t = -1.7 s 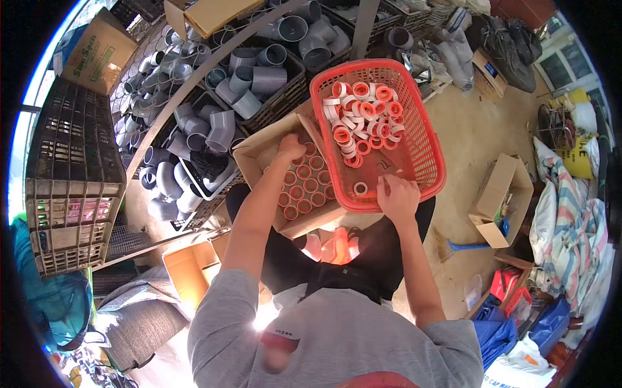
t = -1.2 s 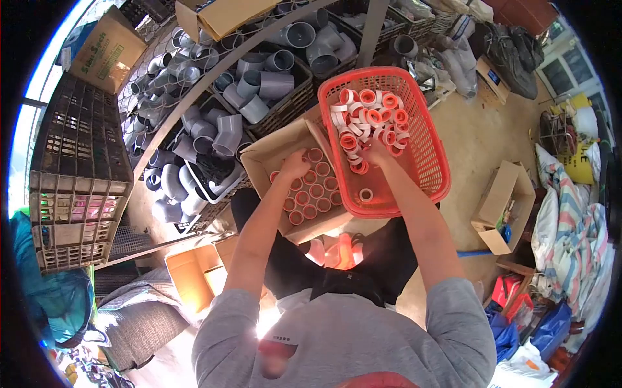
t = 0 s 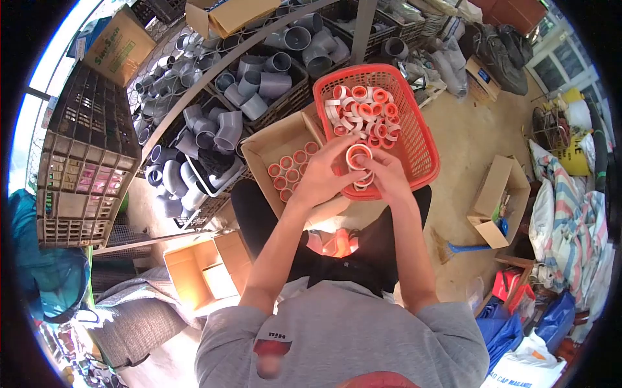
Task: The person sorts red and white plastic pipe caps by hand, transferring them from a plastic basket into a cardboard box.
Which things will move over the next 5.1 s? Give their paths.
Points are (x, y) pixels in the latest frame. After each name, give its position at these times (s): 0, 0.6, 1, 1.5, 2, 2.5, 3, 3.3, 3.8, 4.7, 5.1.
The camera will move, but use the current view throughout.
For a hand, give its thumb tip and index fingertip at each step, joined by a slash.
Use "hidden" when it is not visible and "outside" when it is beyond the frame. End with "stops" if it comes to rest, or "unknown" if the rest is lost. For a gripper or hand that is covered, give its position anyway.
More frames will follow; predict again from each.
red and white pipe cap: (359, 156) (296, 152) (296, 141) (294, 142) stops
red and white pipe cap: (362, 170) (342, 191) (346, 193) (337, 188) (295, 149) (276, 152) (274, 151) hidden hidden hidden hidden
red and white pipe cap: (363, 180) (340, 203) (343, 207) (336, 202) (331, 196) (342, 199) (334, 199) (332, 198) (337, 198) (301, 164) (280, 149)
left hand: (359, 169)/(356, 138) (305, 157)/(293, 148) (300, 139)/(292, 142) (300, 144)/(302, 141) (290, 148)/(289, 148) (282, 148)/(276, 147) (281, 151)/(277, 147) (289, 161)/(285, 157) (287, 159)/(280, 151) (299, 162)/(296, 155) (280, 149)/(277, 152)
right hand: (361, 159)/(357, 151) (351, 198)/(348, 181) (352, 199)/(351, 183) (345, 194)/(342, 178) (340, 195)/(342, 177) (351, 197)/(351, 181) (343, 197)/(343, 183) (342, 196)/(341, 183) (347, 195)/(347, 183) (335, 174)/(338, 161) (360, 164)/(363, 158)

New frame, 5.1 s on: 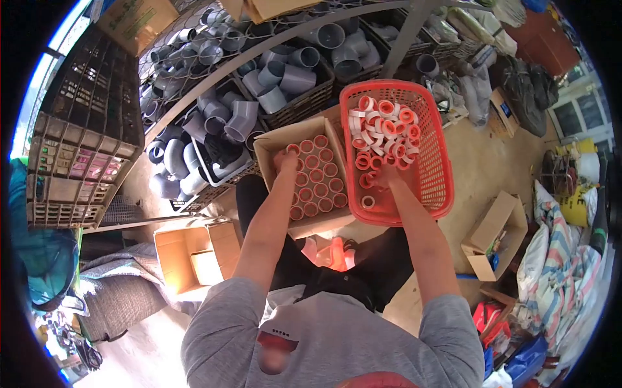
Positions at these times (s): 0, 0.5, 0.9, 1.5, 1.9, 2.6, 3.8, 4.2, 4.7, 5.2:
red and white pipe cap: hidden (368, 182) (365, 162) (338, 168) (315, 169) hidden (279, 157) stops
left hand: (292, 150)/(289, 152) (296, 150)/(291, 151) (301, 160)/(295, 148) (317, 163)/(319, 155) (312, 167)/(320, 161) (281, 162)/(283, 156) (312, 168)/(295, 151) (313, 168)/(298, 150) (314, 170)/(299, 150) (333, 232)/(331, 212)
right hand: (372, 181)/(376, 175) (368, 179)/(374, 175) (369, 163)/(374, 158) (346, 172)/(347, 163) (322, 167)/(321, 157) (372, 202)/(375, 188) (375, 210)/(375, 200) (374, 209)/(374, 199) (392, 220)/(391, 210) (386, 154)/(391, 145)

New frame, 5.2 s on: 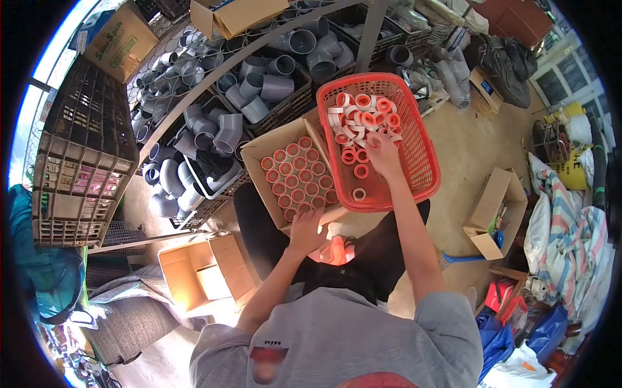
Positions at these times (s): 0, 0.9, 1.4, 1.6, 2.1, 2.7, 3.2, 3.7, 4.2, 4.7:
red and white pipe cap: (374, 142) (303, 179) (321, 196) (325, 198) hidden hidden hidden hidden hidden hidden
red and white pipe cap: hidden hidden hidden (371, 131) (370, 179) (327, 183) (316, 187) (344, 195) (356, 203) (368, 220)
left hand: (327, 225)/(322, 207) (299, 172)/(301, 166) (322, 193)/(320, 186) (324, 194)/(324, 190) (330, 194)/(323, 192) (317, 185)/(324, 178) (315, 185)/(316, 184) (334, 195)/(337, 180) (344, 209)/(346, 188) (357, 236)/(367, 225)
right hand: (366, 143)/(370, 134) (334, 161)/(335, 146) (359, 133)/(367, 133) (359, 131)/(365, 131) (370, 193)/(369, 186) (334, 194)/(331, 189) (352, 191)/(352, 181) (348, 197)/(347, 182) (364, 214)/(363, 201) (379, 228)/(379, 214)

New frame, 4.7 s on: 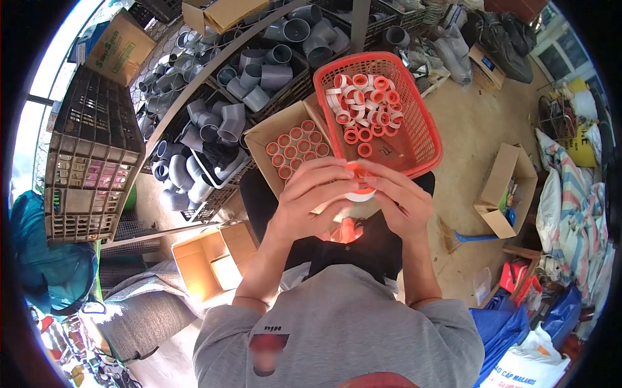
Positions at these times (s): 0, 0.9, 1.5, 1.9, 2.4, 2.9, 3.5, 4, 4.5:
small white plastic ring: (363, 172) (363, 172) (357, 156) (332, 150) (312, 170) (309, 157) (361, 157) stops
red and white pipe cap: (364, 149) (364, 149) (364, 149) (364, 149) (364, 149) (360, 156) (357, 132) (338, 203) (317, 209)
left hand: (350, 200)/(357, 185) (317, 180)/(318, 175) (306, 169)/(307, 163) (322, 149)/(324, 144) (307, 170)/(304, 164) (314, 160)/(308, 149) (323, 150)/(321, 139) (331, 218)/(330, 204) (326, 222)/(319, 194)
right hand: (372, 191)/(370, 175) (366, 159)/(369, 154) (361, 160)/(363, 159) (333, 145)/(334, 141) (350, 125)/(354, 122) (361, 152)/(363, 138) (361, 135)/(368, 130) (347, 205)/(343, 191) (387, 199)/(386, 189)

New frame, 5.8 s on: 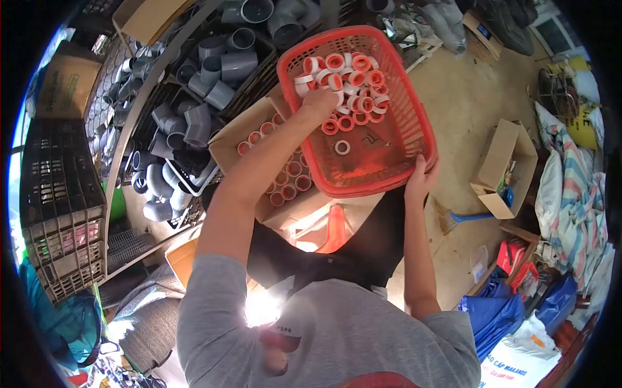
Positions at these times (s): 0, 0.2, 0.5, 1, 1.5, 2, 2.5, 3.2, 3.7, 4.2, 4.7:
red and white pipe cap: (335, 98) (336, 100) (323, 117) (271, 166) (272, 188) (273, 201) stops
red and white pipe cap: hidden hidden hidden hidden hidden hidden (340, 81) (255, 185) (261, 188) stops
red and white pipe cap: hidden hidden hidden hidden hidden hidden hidden hidden hidden (342, 92) (262, 148)
left hand: (326, 105)/(328, 103) (327, 102)/(329, 100) (317, 118)/(314, 107) (254, 185)/(253, 175) (225, 207)/(221, 200) (242, 203)/(227, 189) stops
right hand: (422, 156)/(430, 146) (422, 155)/(429, 146) (421, 154)/(433, 145) (276, 157)/(267, 147) (270, 191)/(268, 185) (286, 90)/(291, 83) (329, 83)/(336, 78) (251, 178)/(251, 174) (256, 176)/(253, 168) (340, 95)/(339, 86) (278, 157)/(275, 149)

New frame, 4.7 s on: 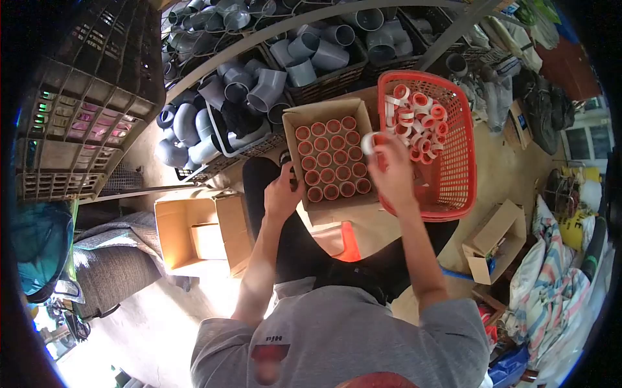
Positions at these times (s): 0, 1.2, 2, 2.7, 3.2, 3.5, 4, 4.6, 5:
red and white pipe cap: (372, 144) (308, 162) stops
red and white pipe cap: hidden hidden (418, 110) (306, 147) stops
red and white pipe cap: hidden hidden hidden hidden hidden hidden (413, 122) (312, 130) (303, 132)
right hand: (374, 157)/(378, 150) (377, 126)/(378, 117) (423, 120)/(417, 117) (310, 144)/(314, 138) (324, 131)/(324, 121) (418, 133)/(421, 123) (411, 126)/(413, 114) (317, 129)/(322, 126) (306, 135)/(313, 133)

